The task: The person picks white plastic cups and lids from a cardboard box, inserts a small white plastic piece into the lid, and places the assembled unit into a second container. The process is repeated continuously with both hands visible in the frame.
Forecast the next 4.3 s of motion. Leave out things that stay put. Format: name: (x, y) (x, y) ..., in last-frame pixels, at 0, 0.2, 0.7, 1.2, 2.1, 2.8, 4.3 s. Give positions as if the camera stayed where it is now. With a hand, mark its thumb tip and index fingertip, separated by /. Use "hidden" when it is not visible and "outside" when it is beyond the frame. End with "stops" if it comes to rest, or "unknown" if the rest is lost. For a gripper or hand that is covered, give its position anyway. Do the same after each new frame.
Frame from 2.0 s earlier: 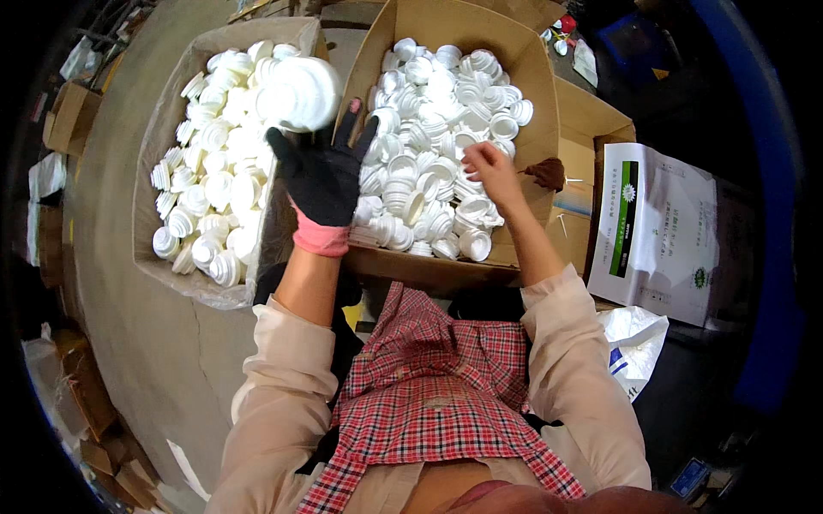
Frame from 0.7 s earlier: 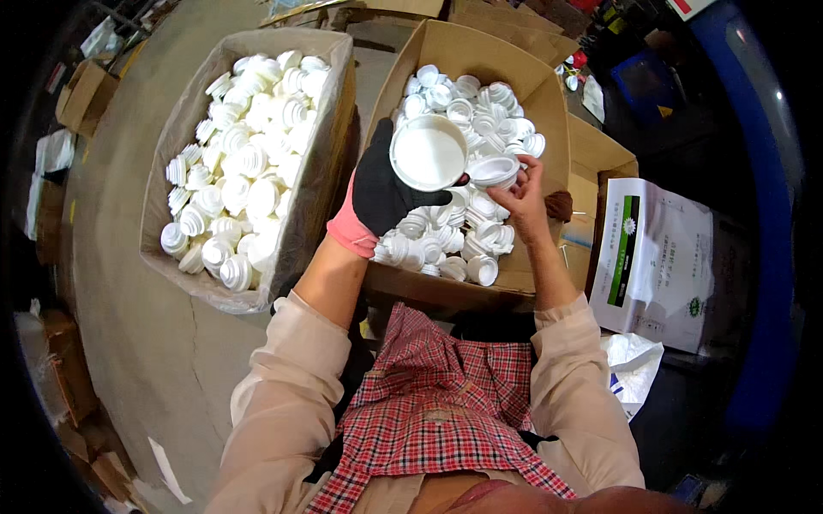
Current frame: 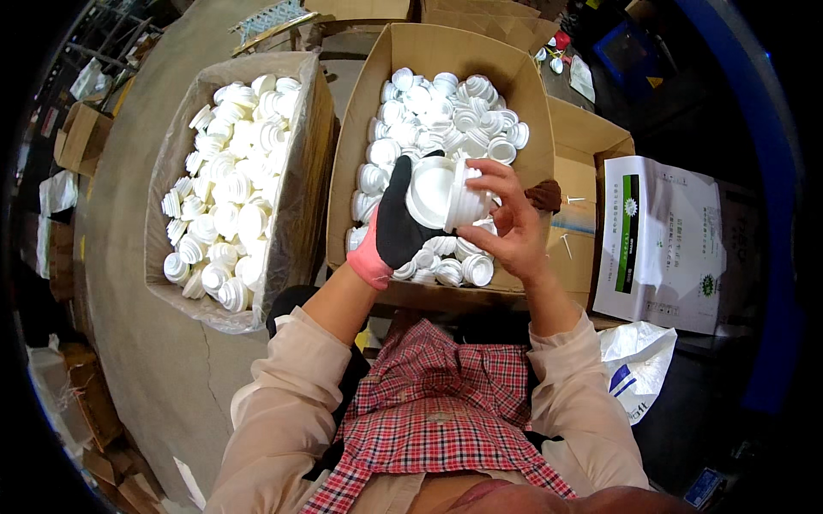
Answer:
wide white plastic lid: (431, 191) (425, 192) (421, 191) (420, 185) (426, 192) (429, 220) hidden
white stepped plastic insert: (471, 194) (454, 196) (443, 196) (446, 197) (436, 183) (436, 215) hidden
left hand: (457, 215)/(441, 161) (447, 214)/(442, 165) (424, 185)/(438, 159) (442, 202)/(440, 157) (401, 167)/(434, 167) (419, 205)/(435, 190) (410, 180)/(424, 173)
right hand: (462, 238)/(474, 176) (456, 233)/(462, 180) (452, 232)/(447, 184) (450, 233)/(445, 186) (453, 208)/(454, 155) (426, 264)/(447, 179) (599, 283)/(612, 274)

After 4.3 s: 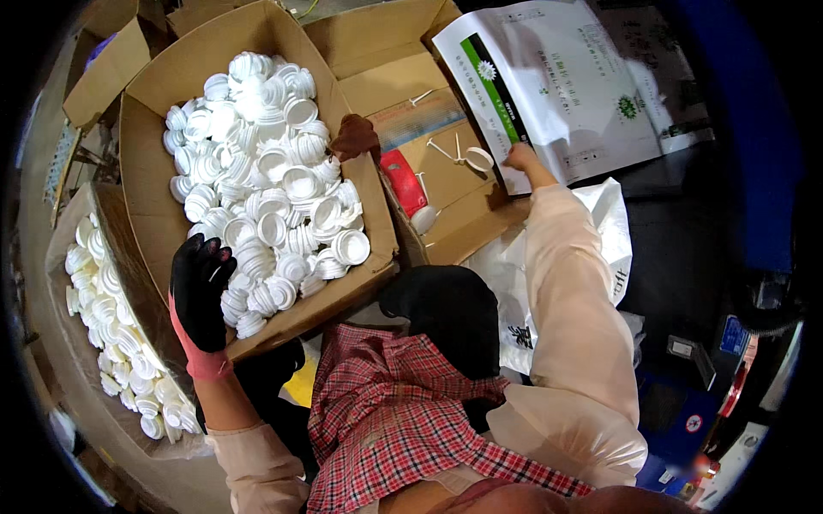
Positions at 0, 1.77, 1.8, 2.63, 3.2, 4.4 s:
wide white plastic lid: hidden (440, 156) (422, 148) (214, 305) (207, 311) (199, 298)
wide white plastic lid: hidden (406, 135) (406, 135) (205, 278) hidden hidden
white plastic sprue: hidden (463, 120) (450, 105) (390, 144) hidden hidden
brown cloth: (355, 136) (355, 136) (355, 136) (355, 136) (355, 136) (206, 283)
left hand: (182, 272)/(196, 244) (244, 284)/(237, 252) (259, 287)/(239, 247) (209, 313)/(184, 286) (198, 339)/(180, 281) (232, 304)/(194, 270)
right hand: (491, 166)/(500, 147) (431, 172)/(445, 134) (416, 179)/(428, 135) (373, 164)/(362, 165) (236, 328)/(232, 298) (246, 324)/(221, 338)

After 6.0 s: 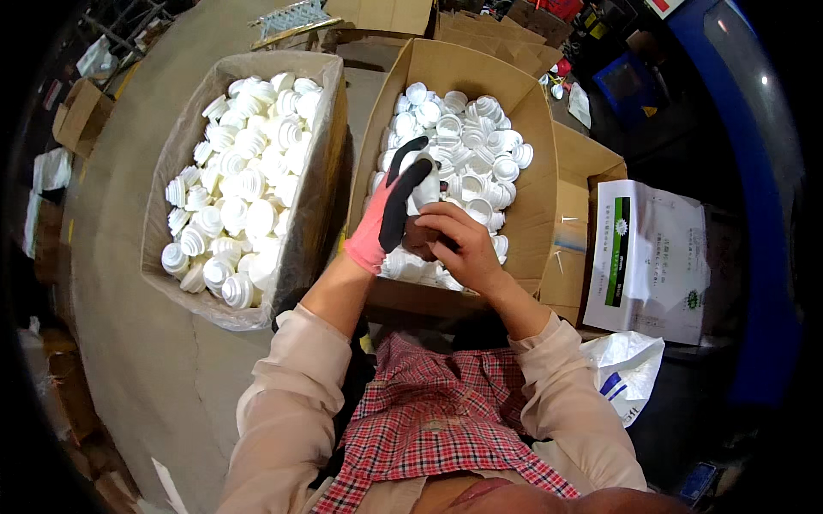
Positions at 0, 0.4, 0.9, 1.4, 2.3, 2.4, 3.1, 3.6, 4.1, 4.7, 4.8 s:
wide white plastic lid: (423, 184) (424, 201) (456, 210) (388, 169) (432, 192) (430, 182) (449, 193) (450, 195) (451, 190) (477, 212) (452, 195)
brown cloth: (419, 235) (446, 229) (460, 205) (539, 213) (543, 220) stops
white stepped plastic insert: hidden hidden hidden hidden (478, 197) (494, 181) (475, 199) (475, 200) (471, 196) (474, 214) (455, 193)
left hand: (424, 177)/(420, 146) (435, 202)/(432, 173) (451, 196)/(461, 180) (341, 143)/(399, 144) (442, 204)/(435, 165) (428, 196)/(430, 163) (464, 212)/(462, 170) (464, 210)/(466, 170) (478, 223)/(471, 169) (469, 215)/(459, 200) (435, 196)/(436, 181)
right hand: (440, 239)/(429, 219) (451, 247)/(444, 241) (467, 221)/(469, 203) (582, 201)/(594, 189) (482, 225)/(497, 186) (487, 218)/(509, 174) (465, 232)/(495, 181) (464, 233)/(492, 182) (463, 233)/(491, 180) (517, 176)/(487, 190) (517, 172)/(485, 176)

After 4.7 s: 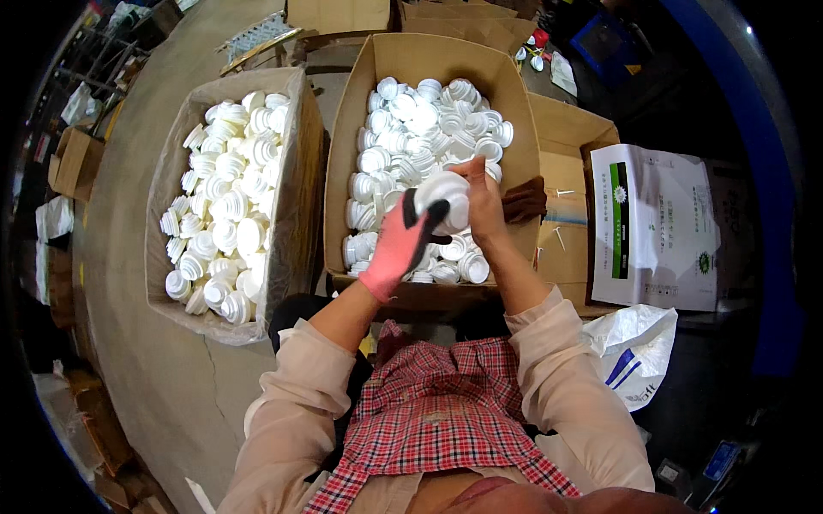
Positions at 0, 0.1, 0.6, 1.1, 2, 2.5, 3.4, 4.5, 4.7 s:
wide white plastic lid: (444, 202) (414, 188) hidden hidden hidden hidden hidden hidden hidden
wide white plastic lid: hidden hidden hidden (342, 179) (369, 173) (410, 193) (411, 191) (239, 163) hidden
white stepped plastic insert: (441, 204) (416, 185) hidden hidden hidden hidden hidden hidden hidden
white stepped plastic insert: hidden hidden hidden hidden (456, 168) (441, 196) (435, 195) (239, 159) hidden
left hand: (434, 206)/(426, 191) (394, 192)/(398, 176) (288, 173)/(312, 154) (338, 181)/(331, 173) (405, 193)/(382, 157) (417, 188)/(422, 156) (429, 208)/(422, 156) (284, 187)/(315, 161) (397, 191)/(413, 178)
right hand: (478, 159)/(455, 177) (480, 154)/(451, 163) (375, 218)/(393, 205) (384, 167)/(381, 166) (462, 201)/(471, 139) (435, 229)/(454, 167) (428, 231)/(442, 171) (478, 162)/(463, 173) (446, 192)/(442, 199)

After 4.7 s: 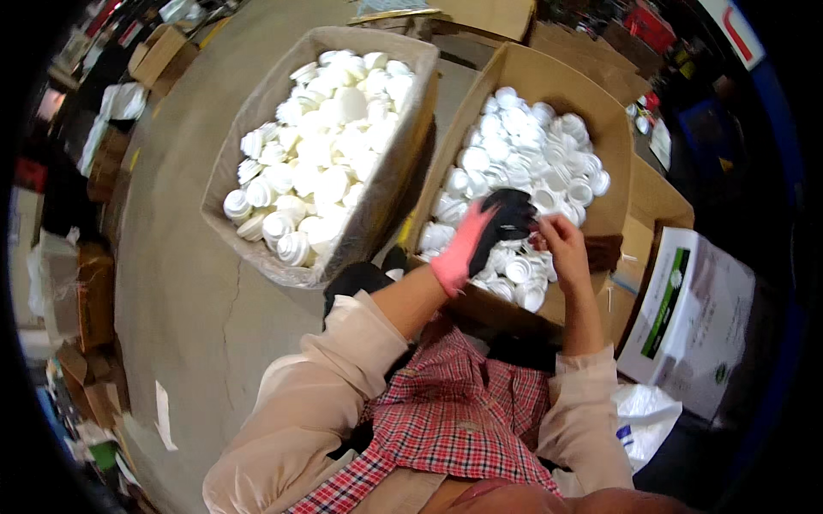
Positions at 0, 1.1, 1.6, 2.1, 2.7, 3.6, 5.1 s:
left hand: (506, 204)/(522, 197) (279, 412)/(288, 407) outside/(298, 513) (407, 504)/(399, 493) outside (309, 445)/(299, 442) unknown
right hand: (543, 220)/(536, 225) (569, 266)/(572, 271) (222, 204)/(226, 204) (169, 275)/(173, 274) (181, 449)/(180, 447) (212, 491)/(207, 487) (123, 368)/(123, 360)

